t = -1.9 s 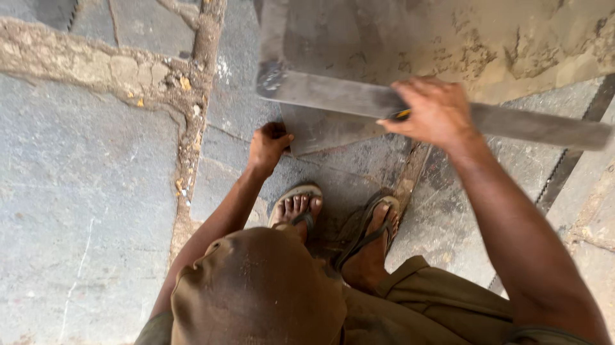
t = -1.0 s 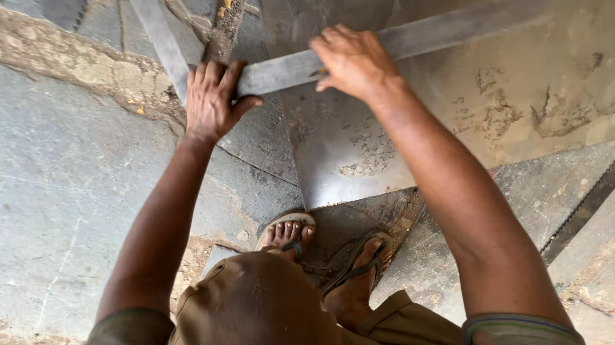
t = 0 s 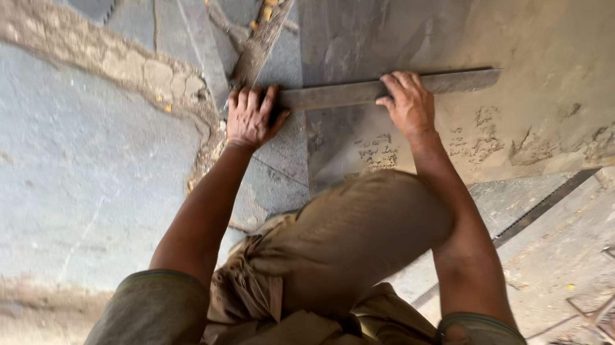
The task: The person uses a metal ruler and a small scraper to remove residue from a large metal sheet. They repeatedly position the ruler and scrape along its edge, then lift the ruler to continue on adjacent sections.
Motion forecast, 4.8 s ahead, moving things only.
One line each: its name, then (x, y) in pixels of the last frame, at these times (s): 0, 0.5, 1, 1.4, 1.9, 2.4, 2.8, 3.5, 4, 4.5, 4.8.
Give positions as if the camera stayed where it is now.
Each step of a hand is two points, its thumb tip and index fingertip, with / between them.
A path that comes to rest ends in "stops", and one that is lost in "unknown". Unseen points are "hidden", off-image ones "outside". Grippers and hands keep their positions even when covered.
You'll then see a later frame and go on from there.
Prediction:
small black and yellow scraper: (386, 97) (382, 92) (383, 90) (383, 92) (382, 97) (323, 121) (320, 121) (315, 116) (318, 119) (316, 117) (332, 132)
right hand: (377, 99)/(385, 73) (376, 96)/(384, 71) (378, 95)/(384, 72) (378, 101)/(384, 78) (375, 103)/(383, 78) (325, 132)/(327, 113) (323, 127)/(324, 120) (317, 123)/(320, 114) (321, 130)/(322, 123) (322, 120)/(322, 114) (330, 143)/(330, 136)

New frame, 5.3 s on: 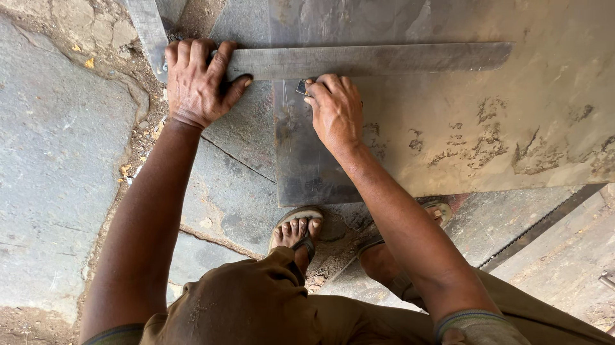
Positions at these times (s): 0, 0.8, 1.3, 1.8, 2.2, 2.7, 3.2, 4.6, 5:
L-shaped metal ruler: (282, 63) (280, 65) (281, 64) (323, 58) (426, 67) (417, 75) (412, 73) (412, 70) (416, 62)
small black and yellow scraper: (304, 88) (306, 91) (310, 156) (397, 49) (498, 60) (490, 69) (372, 104) (368, 98) (362, 94)
left hand: (247, 77)/(229, 45) (249, 79)/(229, 46) (247, 77)/(227, 43) (287, 75)/(276, 38) (319, 70)/(350, 55) (315, 81)/(346, 60) stops
right hand: (307, 98)/(309, 86) (307, 98)/(309, 86) (312, 141)/(311, 131) (391, 75)/(415, 33) (476, 86)/(497, 51) (469, 93)/(489, 59) (373, 115)/(383, 98) (371, 109)/(374, 99) (362, 112)/(362, 105)

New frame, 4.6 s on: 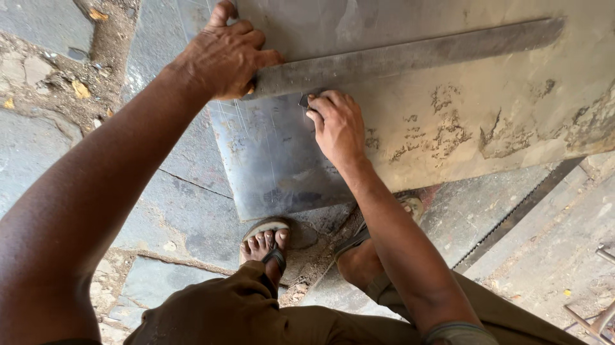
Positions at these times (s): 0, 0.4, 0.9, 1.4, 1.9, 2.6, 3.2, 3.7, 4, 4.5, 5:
L-shaped metal ruler: (346, 68) (349, 58) (354, 69) (357, 68) (369, 62) (389, 63) (362, 67) (362, 64) (360, 67) (364, 61) (359, 64)
small black and yellow scraper: (307, 102) (301, 98) outside (547, 71) (511, 24) (511, 25) (475, 76) (465, 68) (461, 95) (437, 120) (409, 80)
left hand: (249, 83)/(278, 64) (249, 87)/(278, 61) (254, 90)/(285, 62) (256, 93)/(284, 62) (251, 91)/(274, 62) (338, 93)/(335, 53) (343, 89)/(333, 55) (342, 87)/(332, 53) (342, 90)/(332, 57) (346, 82)/(338, 48) (343, 87)/(336, 54)
right hand: (311, 112)/(313, 101) (304, 117)/(304, 109) outside (536, 81)/(556, 54) (507, 47)/(520, 16) (507, 49)/(523, 18) (479, 78)/(484, 63) (468, 77)/(472, 67) (466, 104)/(460, 99) (443, 116)/(444, 106) (411, 91)/(415, 78)

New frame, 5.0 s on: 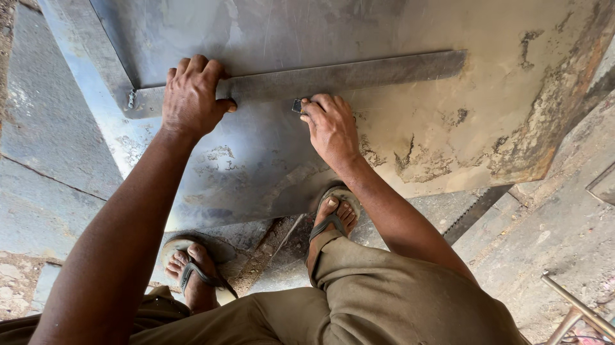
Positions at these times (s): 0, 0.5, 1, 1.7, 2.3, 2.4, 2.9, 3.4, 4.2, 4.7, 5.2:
L-shaped metal ruler: (250, 88) (250, 86) (251, 90) (348, 76) (355, 73) (355, 77) (356, 72) stops
small black and yellow scraper: (300, 106) (301, 115) (282, 166) (449, 62) (457, 61) (456, 65) (457, 60) (460, 53) (375, 89) (377, 91) (379, 124)
left hand: (235, 110)/(222, 78) (234, 106)/(222, 74) (236, 109)/(222, 77) (302, 100)/(295, 64) (310, 99)/(306, 65) (309, 98)/(305, 65) (308, 94)/(304, 61) (308, 89)/(308, 55) (309, 89)/(314, 51) stops
right hand: (304, 118)/(306, 105) (307, 131)/(309, 122) (288, 152)/(289, 151) (437, 87)/(453, 56) (444, 85)/(460, 53) (443, 85)/(459, 53) (443, 80)/(459, 50) (447, 75)/(464, 44) (375, 99)/(382, 88) (378, 106)/(380, 96) (379, 122)/(379, 116)

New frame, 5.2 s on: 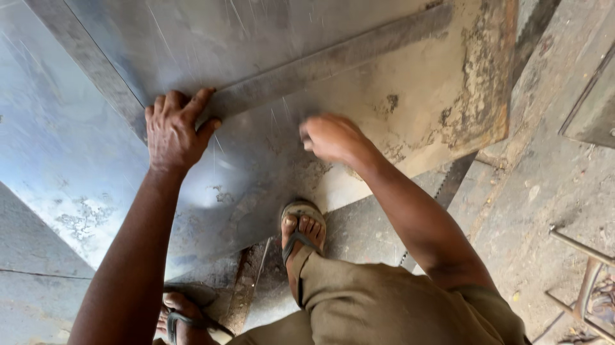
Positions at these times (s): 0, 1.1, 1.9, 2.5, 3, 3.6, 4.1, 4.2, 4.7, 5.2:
small black and yellow scraper: (304, 134) (296, 98) (311, 110) (316, 136) (316, 109) (315, 91) (316, 89) (318, 88) (317, 88) (376, 99)
right hand: (301, 132)/(302, 126) (308, 104)/(302, 91) (311, 126)/(310, 116) (319, 124)/(315, 116) (319, 120)/(317, 112) (320, 99)/(318, 88) (322, 97)/(319, 88) (327, 104)/(324, 97) (322, 100)/(321, 90) (374, 120)/(382, 101)

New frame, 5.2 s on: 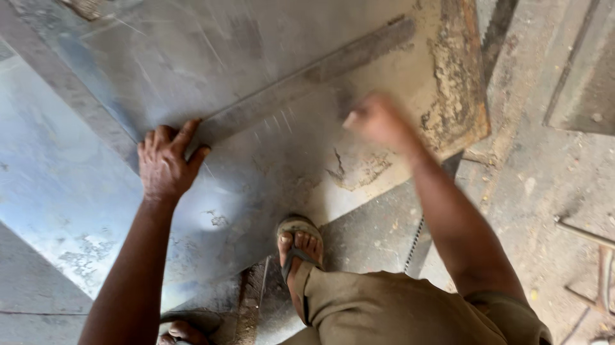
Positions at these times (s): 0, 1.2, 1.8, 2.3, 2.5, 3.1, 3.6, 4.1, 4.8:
L-shaped metal ruler: (242, 115) (64, 193) (247, 132) (230, 116) (230, 118) (228, 118) (230, 117) (223, 120) (231, 118)
small black and yellow scraper: (350, 113) (382, 141) (319, 116) (301, 94) (301, 94) (297, 95) (299, 93) (290, 94) (255, 132)
large metal sheet: (226, 96) (129, 185) (129, 172) stops
left hand: (206, 153)/(193, 122) (52, 235)/(1, 205) (206, 161)/(178, 132) (174, 139)/(160, 120) (176, 145)/(161, 121) (171, 141)/(168, 124) (141, 153)/(164, 123) (140, 152)/(175, 120) (132, 156)/(173, 121)
right hand: (351, 132)/(357, 114) (366, 158)/(382, 148) (307, 140)/(309, 90) (293, 112)/(297, 76) (293, 114)/(298, 80) (292, 115)/(295, 82) (293, 112)/(299, 82) (281, 117)/(287, 83) (260, 141)/(260, 131)

